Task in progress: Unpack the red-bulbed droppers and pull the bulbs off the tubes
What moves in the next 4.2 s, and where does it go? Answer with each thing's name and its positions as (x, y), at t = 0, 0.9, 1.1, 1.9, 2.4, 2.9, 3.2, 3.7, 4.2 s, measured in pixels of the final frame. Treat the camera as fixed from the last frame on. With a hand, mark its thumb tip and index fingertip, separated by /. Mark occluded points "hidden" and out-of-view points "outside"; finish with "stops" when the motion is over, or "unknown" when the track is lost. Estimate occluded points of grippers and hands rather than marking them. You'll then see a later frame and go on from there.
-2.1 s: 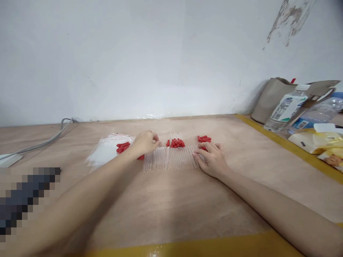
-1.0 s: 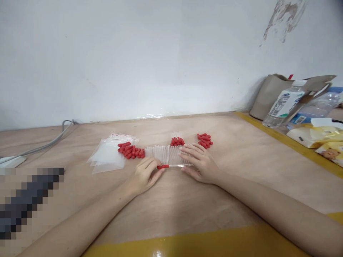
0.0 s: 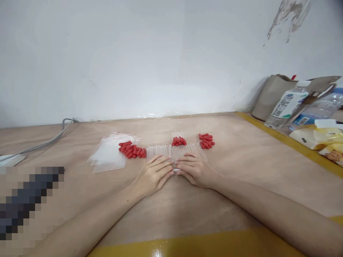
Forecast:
red rubber dropper bulb: hidden (171, 176) (161, 167) (122, 138) (124, 144) hidden hidden hidden hidden
clear dropper tube: (177, 170) (178, 176) (184, 166) hidden hidden hidden hidden hidden hidden
red rubber dropper bulb: hidden hidden hidden hidden hidden (175, 140) (176, 138) (160, 149) (167, 168)
clear dropper tube: hidden hidden hidden hidden hidden hidden hidden (171, 142) (178, 166)
left hand: (171, 173)/(176, 169) (170, 179)/(176, 177) (161, 168)/(165, 168) (123, 138)/(118, 136) (119, 135)/(116, 136) (175, 144)/(171, 139) (180, 142)/(179, 140) (157, 153)/(158, 149) (161, 172)/(167, 167)
right hand: (178, 172)/(175, 169) (185, 178)/(179, 175) (195, 168)/(186, 165) (198, 152)/(198, 153) (196, 152)/(197, 152) (199, 150)/(200, 152) (198, 149)/(199, 152) (195, 154)/(193, 142) (182, 166)/(178, 164)

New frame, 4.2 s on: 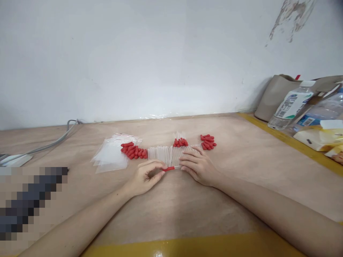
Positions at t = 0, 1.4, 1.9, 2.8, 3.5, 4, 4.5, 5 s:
red rubber dropper bulb: (168, 169) (171, 175) (171, 177) (122, 138) hidden hidden hidden hidden
clear dropper tube: (179, 167) (177, 174) (179, 176) (192, 149) hidden hidden hidden hidden
red rubber dropper bulb: hidden hidden hidden hidden hidden (175, 143) (176, 142) (167, 147)
left hand: (163, 173)/(168, 168) (171, 176)/(175, 175) (170, 179)/(173, 178) (122, 142)/(117, 133) (140, 150)/(138, 149) (140, 149)/(136, 151) (180, 142)/(173, 143) (166, 149)/(163, 150)
right hand: (183, 167)/(179, 165) (181, 176)/(177, 174) (187, 177)/(180, 175) (194, 153)/(192, 153) (189, 162)/(190, 156) (189, 162)/(190, 156) (192, 159)/(191, 155) (195, 155)/(193, 143)

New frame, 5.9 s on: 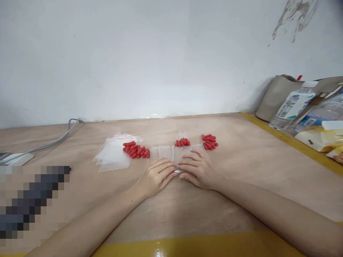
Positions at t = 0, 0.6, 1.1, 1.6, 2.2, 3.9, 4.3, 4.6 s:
red rubber dropper bulb: (173, 172) (173, 175) (170, 176) (160, 161) (163, 161) (208, 136) hidden hidden
clear dropper tube: (178, 171) (178, 175) (178, 175) (188, 149) hidden hidden hidden hidden
red rubber dropper bulb: hidden hidden hidden hidden (177, 144) (174, 141) (166, 147) (169, 165)
clear dropper tube: hidden hidden hidden hidden hidden (176, 133) (179, 142) (181, 162)
left hand: (175, 174)/(178, 169) (173, 177)/(176, 174) (174, 178)/(175, 176) (158, 164)/(163, 159) (159, 165)/(164, 155) (176, 136)/(173, 136) (167, 149)/(164, 149) (167, 168)/(167, 166)
right hand: (181, 174)/(178, 169) (183, 177)/(180, 175) (185, 178)/(180, 173) (194, 154)/(188, 149) (182, 164)/(184, 156) (216, 130)/(214, 135) (202, 145)/(204, 132) (184, 164)/(180, 157)

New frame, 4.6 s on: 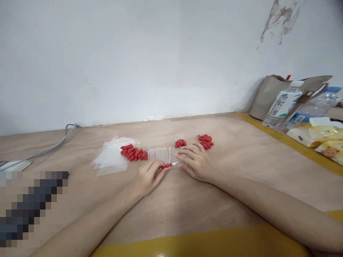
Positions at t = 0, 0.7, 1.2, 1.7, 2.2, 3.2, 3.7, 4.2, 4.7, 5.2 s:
red rubber dropper bulb: (166, 166) (171, 173) (169, 175) (160, 166) (158, 161) (200, 137) (205, 135) (205, 135) hidden hidden
clear dropper tube: (177, 163) (176, 171) (176, 174) (190, 149) (184, 152) hidden hidden hidden hidden hidden
red rubber dropper bulb: hidden hidden hidden (176, 144) (176, 144) (176, 144) (177, 144) (178, 144) (165, 159) (168, 168)
clear dropper tube: hidden hidden hidden hidden hidden hidden hidden (178, 136) (177, 153) (175, 166)
left hand: (164, 169)/(164, 167) (171, 174)/(175, 171) (169, 177)/(173, 176) (159, 168)/(163, 165) (157, 165)/(162, 156) (181, 148)/(179, 144) (186, 143)/(178, 145) (179, 140)/(175, 145) (161, 162)/(161, 161) (171, 171)/(173, 161)
right hand: (180, 164)/(177, 157) (180, 172)/(177, 171) (181, 175)/(178, 173) (194, 152)/(191, 149) (184, 158)/(185, 155) (202, 139)/(201, 137) unknown

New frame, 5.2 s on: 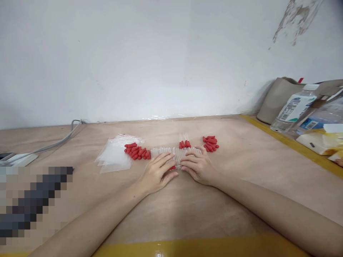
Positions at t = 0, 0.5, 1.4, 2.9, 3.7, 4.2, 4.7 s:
red rubber dropper bulb: (172, 168) (174, 172) (165, 168) (212, 135) (211, 137) hidden hidden
clear dropper tube: (179, 167) (178, 172) (196, 149) hidden hidden hidden hidden
red rubber dropper bulb: hidden hidden (181, 145) (181, 145) (178, 150) (175, 154) (173, 167)
clear dropper tube: hidden hidden hidden hidden hidden (183, 144) (182, 166)
left hand: (175, 172)/(178, 162) (175, 174)/(179, 171) (165, 168)/(168, 166) (209, 182)/(202, 148) (192, 142)/(185, 144) (173, 156)/(171, 156) (172, 171)/(172, 164)
right hand: (183, 167)/(180, 166) (182, 172)/(179, 173) (202, 154)/(197, 151) (217, 135)/(217, 136) (220, 134)/(219, 136) (207, 144)/(205, 139) (186, 166)/(182, 164)

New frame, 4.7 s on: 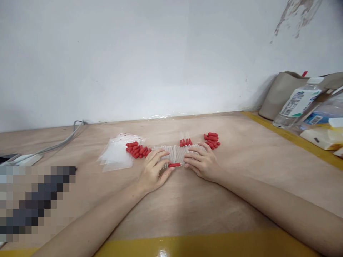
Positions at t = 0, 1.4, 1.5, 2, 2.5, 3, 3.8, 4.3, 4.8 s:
red rubber dropper bulb: (174, 165) (175, 173) (174, 172) (175, 173) (167, 167) (169, 147) (145, 133) (132, 144) (133, 144)
clear dropper tube: (183, 163) (181, 173) (181, 172) (181, 173) (188, 162) (222, 126) (202, 140) (201, 155) hidden
left hand: (173, 169)/(173, 162) (176, 176)/(179, 173) (176, 175)/(179, 171) (175, 175)/(179, 172) (168, 170)/(172, 169) (169, 149)/(173, 140) (147, 136)/(146, 135) (133, 141)/(132, 139) (135, 137)/(132, 138)
right hand: (187, 164)/(183, 162) (187, 175)/(185, 170) (186, 175)/(183, 168) (187, 174)/(184, 172) (196, 164)/(191, 162) (226, 130)/(224, 125) (209, 142)/(208, 142) (202, 156)/(201, 154) (201, 161)/(201, 156)

